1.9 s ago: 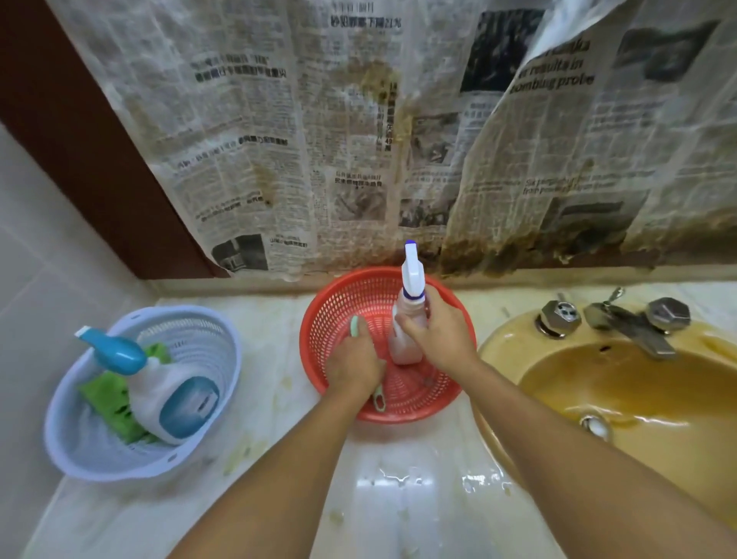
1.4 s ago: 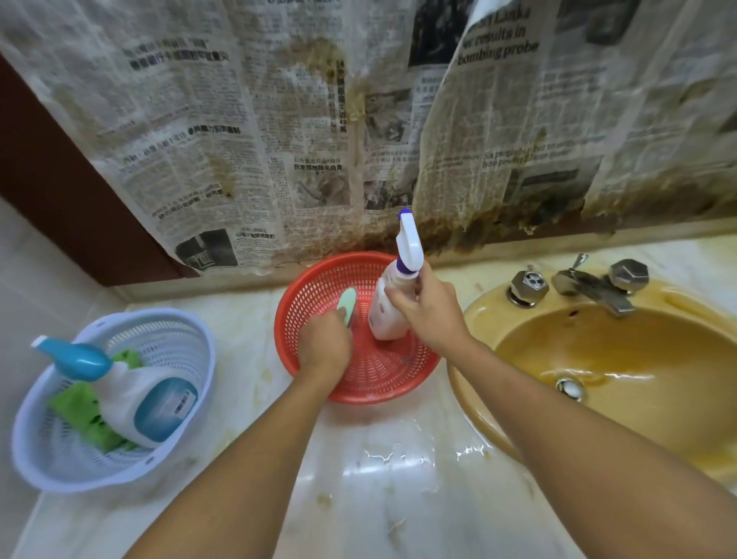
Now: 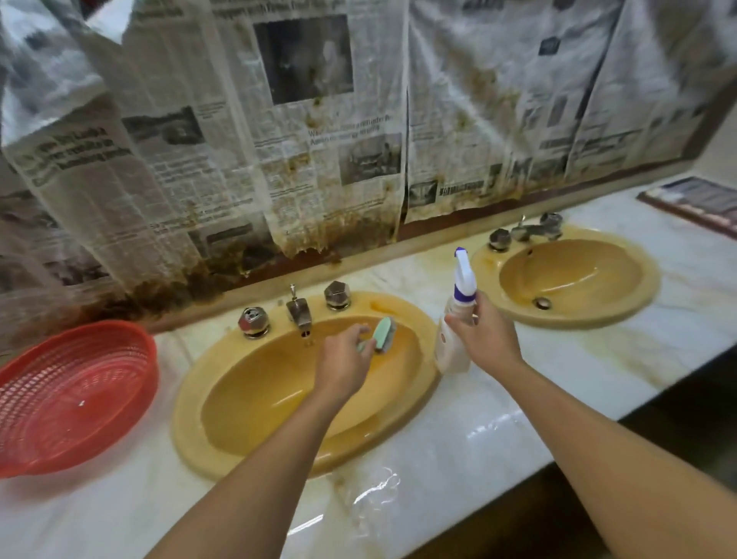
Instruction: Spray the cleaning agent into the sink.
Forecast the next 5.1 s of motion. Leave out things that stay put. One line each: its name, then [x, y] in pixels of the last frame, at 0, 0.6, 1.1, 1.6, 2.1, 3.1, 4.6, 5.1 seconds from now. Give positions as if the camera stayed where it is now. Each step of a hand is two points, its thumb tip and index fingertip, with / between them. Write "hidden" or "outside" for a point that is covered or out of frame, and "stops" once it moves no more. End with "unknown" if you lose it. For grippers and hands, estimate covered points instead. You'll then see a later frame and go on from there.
white spray bottle with purple nozzle: [456, 323] [470, 303] [474, 294] [480, 294] [488, 280] [374, 512] outside [330, 557]
light green scrub brush: [380, 338] [400, 327] [400, 332] [455, 359] [470, 364] stops
left hand: [372, 336]/[368, 324] [400, 323]/[396, 317] [406, 327]/[395, 324] [463, 355]/[451, 348] [484, 341]/[443, 327] [363, 505]/[349, 478] outside/[287, 528] [322, 552]/[300, 514]
right hand: [451, 316]/[458, 300] [468, 301]/[474, 289] [469, 303]/[485, 281] [473, 276]/[477, 272] [477, 254]/[478, 252] [346, 445]/[339, 427] [268, 528]/[256, 509] [295, 492]/[289, 488]

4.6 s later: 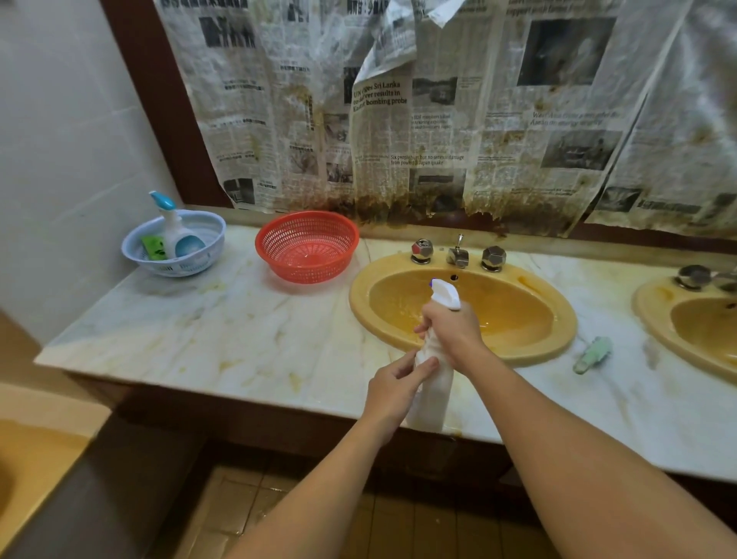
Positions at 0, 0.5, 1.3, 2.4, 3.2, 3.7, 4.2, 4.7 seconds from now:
white spray bottle with purple nozzle: [434, 369] [449, 364] [507, 375] [593, 420] [576, 481] [519, 475] [455, 447] [492, 421]
left hand: [436, 359]/[423, 347] [450, 352]/[435, 342] [502, 365]/[489, 356] [590, 410]/[568, 397] [576, 474]/[557, 455] [525, 469]/[506, 452] [460, 442]/[430, 425] [496, 416]/[465, 405]
right hand: [426, 322]/[421, 312] [447, 313]/[443, 313] [511, 321]/[502, 323] [608, 362]/[596, 364] [567, 422]/[554, 423] [500, 417]/[493, 411] [437, 396]/[433, 393] [479, 368]/[468, 356]

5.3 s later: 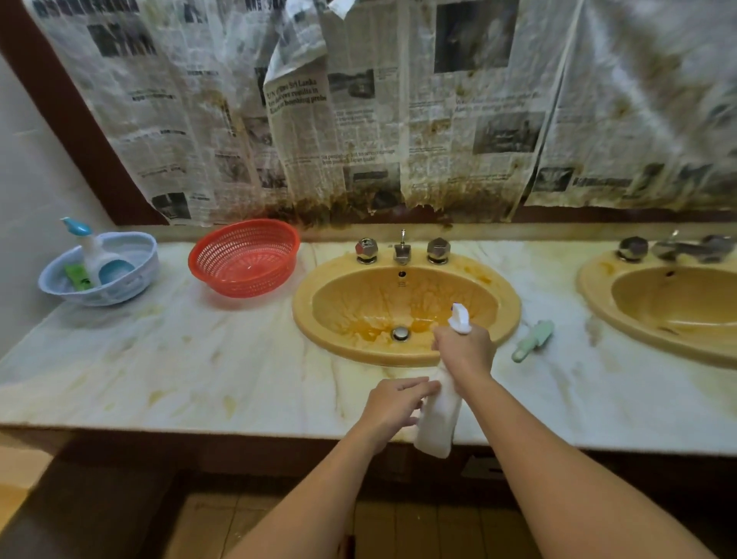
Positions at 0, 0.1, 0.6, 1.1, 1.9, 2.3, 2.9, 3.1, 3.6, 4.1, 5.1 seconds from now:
white spray bottle with purple nozzle: [443, 394] [443, 385] [455, 369] [434, 352] [408, 291] [438, 309] [450, 346] [413, 337] [325, 326] [342, 318] [301, 284]
left hand: [439, 380]/[431, 379] [441, 373]/[437, 376] [406, 334]/[408, 325] [374, 328]/[373, 310] [345, 328]/[308, 307] [345, 342]/[318, 306] [352, 341]/[338, 301] [358, 324]/[347, 288] [350, 318]/[354, 313] [357, 319]/[367, 319] [329, 308]/[324, 289]
right hand: [444, 338]/[442, 339] [451, 331]/[452, 329] [471, 328]/[471, 323] [445, 328]/[446, 323] [390, 296]/[385, 293] [422, 310]/[416, 312] [459, 303]/[457, 307] [429, 302]/[431, 297] [342, 299]/[344, 304] [378, 280]/[372, 279] [315, 259]/[319, 258]

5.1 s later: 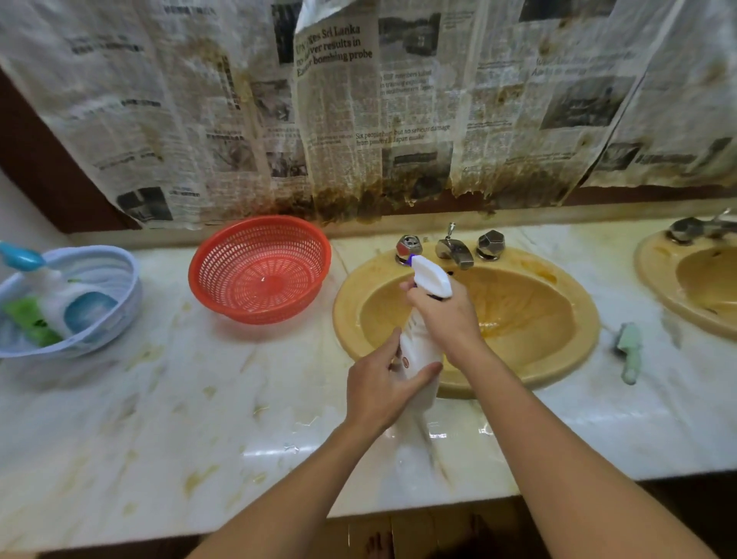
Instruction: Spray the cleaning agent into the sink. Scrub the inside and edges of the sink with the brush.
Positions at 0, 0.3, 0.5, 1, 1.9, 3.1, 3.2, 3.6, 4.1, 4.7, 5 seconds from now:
white spray bottle with purple nozzle: [419, 343] [522, 329] [640, 333] outside outside [730, 329] [730, 329] hidden hidden hidden hidden
light green scrub brush: [630, 350] [630, 350] [636, 353] [653, 359] [643, 377] [487, 330] [470, 337] [448, 356] [434, 339] [435, 335] [431, 340]
left hand: [439, 360]/[411, 326] [531, 355]/[499, 307] [648, 363]/[605, 316] [696, 360]/[669, 334] [647, 359]/[660, 348] [424, 331]/[398, 307] [387, 332]/[361, 315] [348, 363]/[327, 349] [353, 363]/[333, 350] [352, 358]/[333, 349] [354, 357]/[333, 348]
right hand: [406, 293]/[406, 289] [510, 290]/[516, 295] [628, 297]/[634, 301] outside outside [522, 329]/[513, 326] [503, 331]/[496, 329] [465, 337]/[472, 343] [449, 322]/[457, 332] [454, 326]/[463, 337] [450, 326]/[452, 337]

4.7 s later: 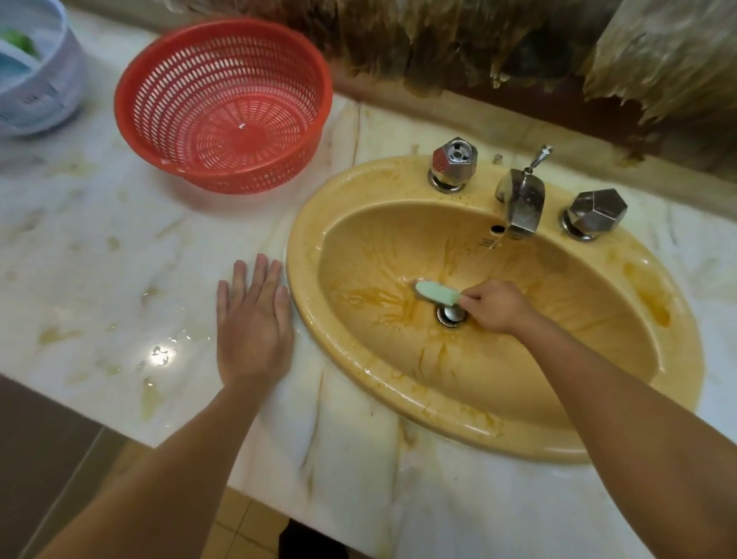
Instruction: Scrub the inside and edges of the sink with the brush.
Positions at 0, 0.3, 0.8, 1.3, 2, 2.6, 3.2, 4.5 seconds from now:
light green scrub brush: [442, 295] [434, 297] [415, 307] [417, 301] [457, 275] [483, 291] [495, 334] [484, 371]
right hand: [462, 303]/[465, 322] [456, 300]/[452, 314] [441, 306]/[439, 321] [438, 297]/[429, 303] [473, 285]/[474, 290] [496, 301]/[493, 313] [518, 336]/[535, 352] [509, 358]/[523, 378]

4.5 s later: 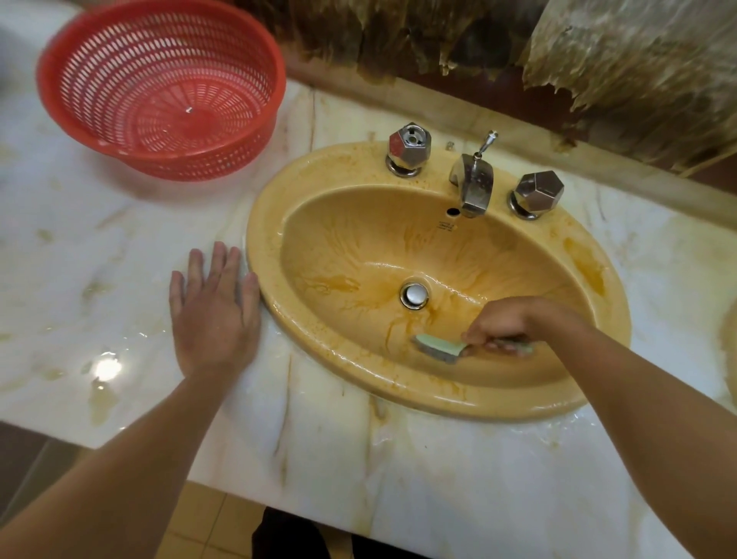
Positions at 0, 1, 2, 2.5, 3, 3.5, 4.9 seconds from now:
light green scrub brush: [447, 347] [417, 337] [389, 312] [379, 299] [369, 286] [358, 264] [395, 233]
left hand: [244, 274]/[228, 250] [242, 274]/[228, 249] [243, 273]/[227, 247] [230, 269]/[230, 249] [235, 262]/[233, 232] [239, 250]/[234, 230] [239, 249]/[234, 231]
right hand: [469, 332]/[482, 350] [440, 336]/[447, 350] [409, 317]/[421, 326] [397, 305]/[405, 318] [389, 299]/[393, 312] [375, 274]/[368, 280] [409, 247]/[412, 242]

